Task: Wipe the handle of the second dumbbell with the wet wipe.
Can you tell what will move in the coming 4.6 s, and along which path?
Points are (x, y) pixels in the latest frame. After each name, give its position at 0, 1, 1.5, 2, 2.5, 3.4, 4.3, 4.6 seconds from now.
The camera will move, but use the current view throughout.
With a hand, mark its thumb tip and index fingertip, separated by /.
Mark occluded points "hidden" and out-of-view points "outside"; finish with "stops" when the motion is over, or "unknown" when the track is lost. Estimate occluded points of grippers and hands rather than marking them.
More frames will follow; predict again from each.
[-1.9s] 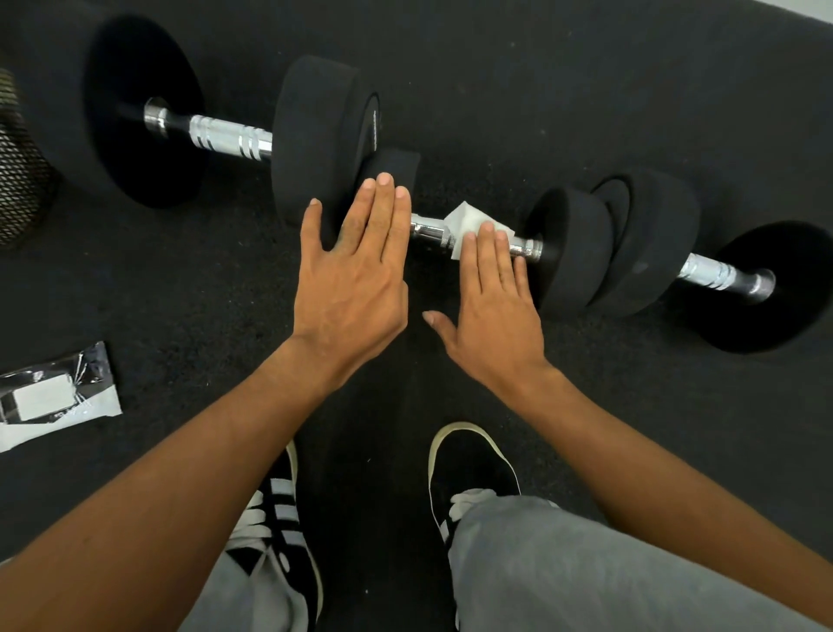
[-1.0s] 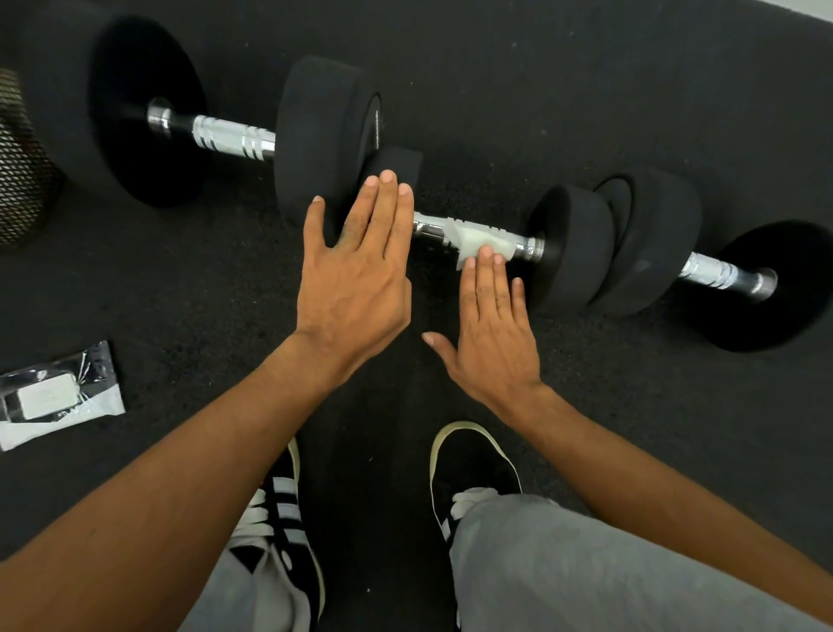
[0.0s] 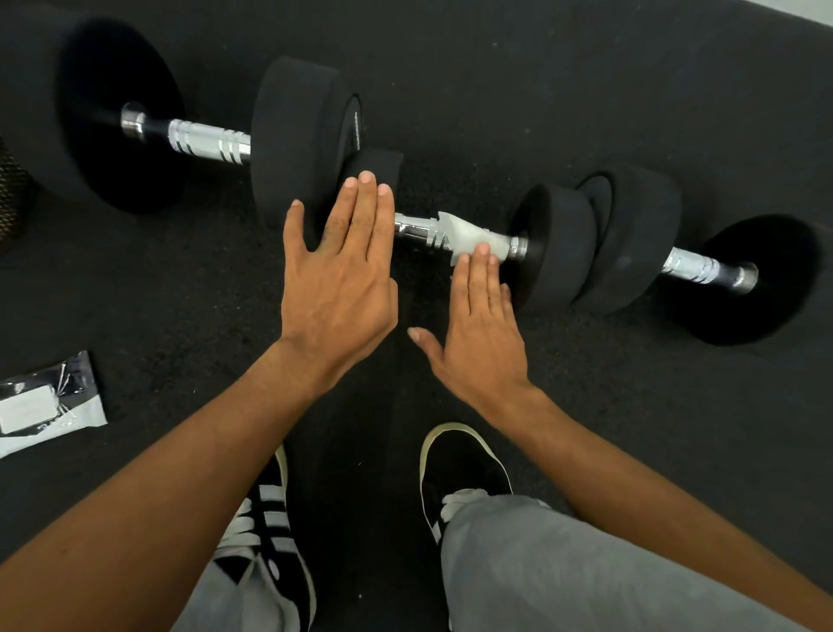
white wet wipe: (470, 238) (476, 242) (480, 241) (502, 241) (492, 248) (491, 245) (513, 243) (493, 240)
left hand: (378, 264)/(374, 186) (476, 286)/(467, 231) (480, 282)/(483, 227) (486, 248)/(497, 212) (475, 279)/(497, 239) (473, 290)/(509, 254) (501, 241)/(518, 215) (475, 279)/(504, 244)
right hand: (412, 324)/(471, 255) (527, 320)/(556, 250) (533, 329)/(559, 253) (526, 334)/(556, 254) (522, 330)/(555, 254) (529, 327)/(560, 248) (529, 320)/(559, 239) (526, 320)/(559, 239)

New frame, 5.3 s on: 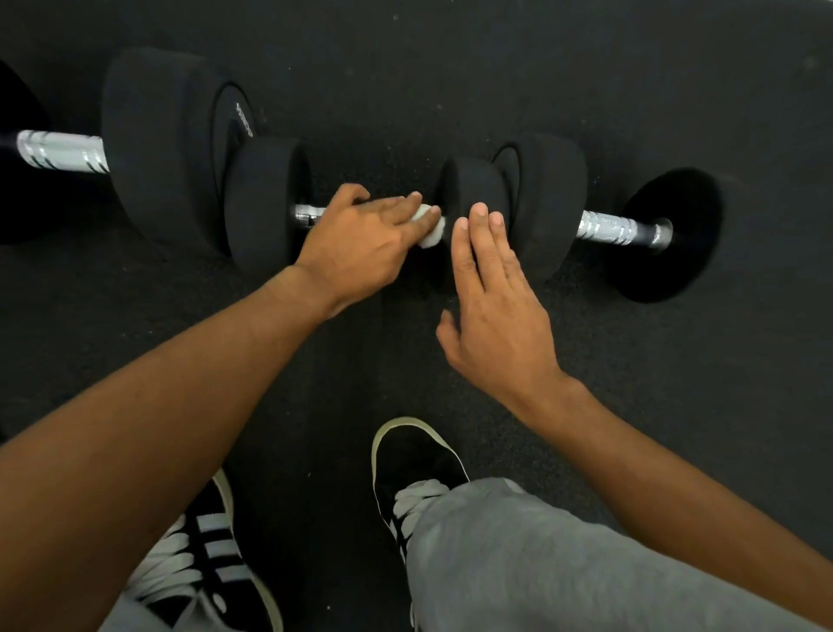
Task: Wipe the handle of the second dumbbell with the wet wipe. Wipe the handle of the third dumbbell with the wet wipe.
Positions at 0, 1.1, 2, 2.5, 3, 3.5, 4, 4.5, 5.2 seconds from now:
white wet wipe: (428, 225) (646, 243) (638, 249) (661, 249) (616, 230) (579, 219) (566, 216) (569, 201) (573, 208)
left hand: (406, 238)/(429, 206) (632, 242)/(609, 201) (621, 202)/(615, 194) (627, 285)/(624, 234) (568, 288)/(564, 219) (558, 276)/(571, 198) stops
right hand: (452, 312)/(470, 224) (682, 254)/(687, 250) (679, 245)/(653, 234) (675, 256)/(652, 232) (633, 228)/(614, 218) (585, 241)/(581, 212) (545, 284)/(563, 225) (543, 263)/(570, 193) (549, 284)/(576, 214)

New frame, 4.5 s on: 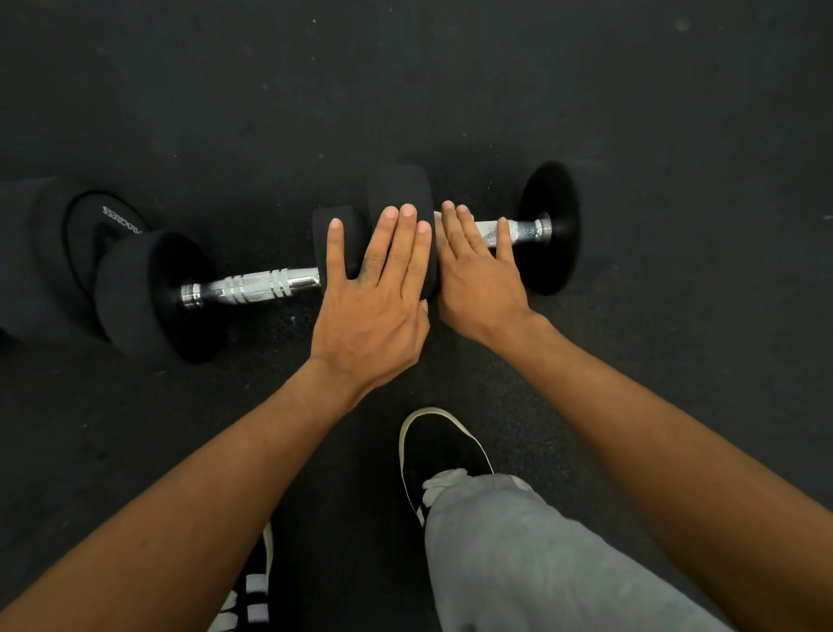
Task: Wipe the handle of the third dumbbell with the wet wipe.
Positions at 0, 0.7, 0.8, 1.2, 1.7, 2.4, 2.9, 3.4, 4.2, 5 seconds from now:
white wet wipe: (440, 219) (447, 224) (445, 219) (453, 224) (451, 239) (457, 236) (462, 226) (467, 235) (472, 232) (475, 230)
left hand: (425, 295)/(417, 219) (426, 297)/(419, 221) (425, 297)/(418, 220) (426, 294)/(419, 218) (423, 296)/(418, 220) (423, 295)/(418, 220) (421, 297)/(417, 221) (433, 293)/(417, 216) (499, 304)/(490, 234) (513, 298)/(486, 230)
right hand: (433, 281)/(439, 212) (446, 299)/(451, 229) (444, 289)/(447, 217) (444, 292)/(438, 224) (454, 313)/(458, 240) (460, 309)/(463, 238) (456, 300)/(471, 223) (460, 315)/(469, 239) (516, 258)/(516, 185) (559, 271)/(602, 197)

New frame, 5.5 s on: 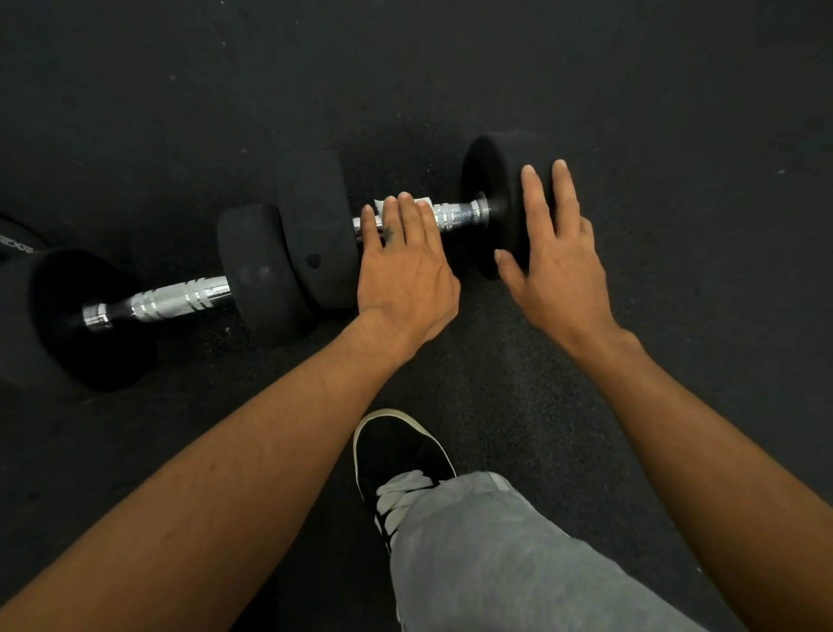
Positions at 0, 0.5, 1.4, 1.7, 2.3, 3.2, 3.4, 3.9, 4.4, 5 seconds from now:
white wet wipe: (404, 207) (398, 205) (412, 210) (411, 206) (420, 215) (438, 209) (446, 205) (448, 207) (452, 211) (455, 204)
left hand: (447, 259)/(416, 194) (439, 255)/(412, 191) (456, 269)/(426, 202) (456, 249)/(429, 187) (461, 288)/(432, 223) (461, 284)/(452, 213) (475, 268)/(464, 196) (470, 281)/(463, 211) (460, 292)/(459, 220) (485, 270)/(471, 208)
right hand: (500, 255)/(531, 172) (499, 254)/(532, 172) (499, 252)/(532, 171) (499, 253)/(530, 172) (502, 252)/(533, 177) (510, 252)/(508, 180) (506, 254)/(506, 182) (504, 256)/(519, 174) stops

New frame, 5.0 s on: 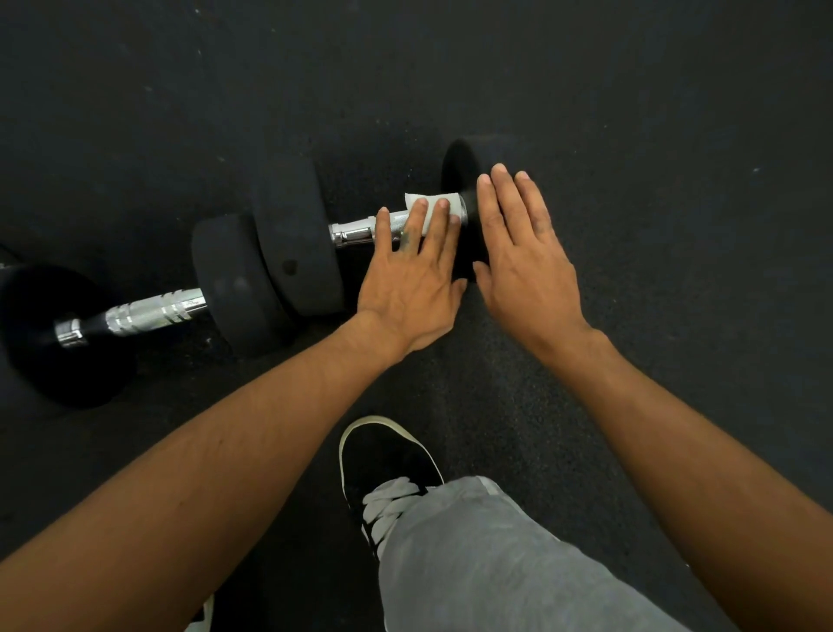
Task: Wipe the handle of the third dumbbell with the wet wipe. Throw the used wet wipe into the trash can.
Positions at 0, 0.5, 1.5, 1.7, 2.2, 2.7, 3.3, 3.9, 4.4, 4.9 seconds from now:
white wet wipe: (433, 210) (438, 206) (457, 213) (463, 223) (458, 207) (445, 184) (437, 176) (463, 172) (415, 71) hidden
left hand: (466, 275)/(450, 213) (452, 246)/(448, 190) (440, 221)/(440, 218) (447, 213)/(444, 219) (461, 198)/(457, 199) (450, 160)/(446, 178) (425, 160)/(443, 163) (443, 166)/(457, 155) outside/(412, 69) unknown
right hand: (482, 261)/(493, 180) (482, 261)/(493, 180) (482, 261)/(493, 179) (484, 260)/(493, 180) (483, 261)/(493, 178) (480, 261)/(490, 180) (439, 188)/(444, 177) (459, 181)/(454, 167) (459, 45)/(466, 35) unknown

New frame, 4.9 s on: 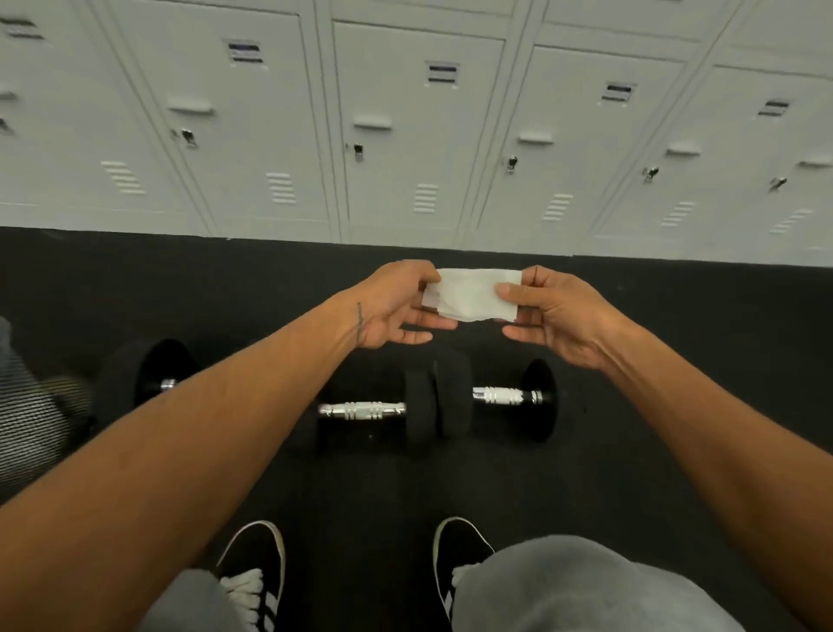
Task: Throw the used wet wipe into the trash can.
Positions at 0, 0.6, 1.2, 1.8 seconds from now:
white wet wipe: (474, 295) (164, 263) (34, 309) outside
left hand: (436, 277)/(451, 288) (140, 270)/(142, 254) (0, 324)/(11, 311) outside
right hand: (496, 289)/(511, 288) (197, 249)/(177, 245) (43, 291)/(38, 292) outside

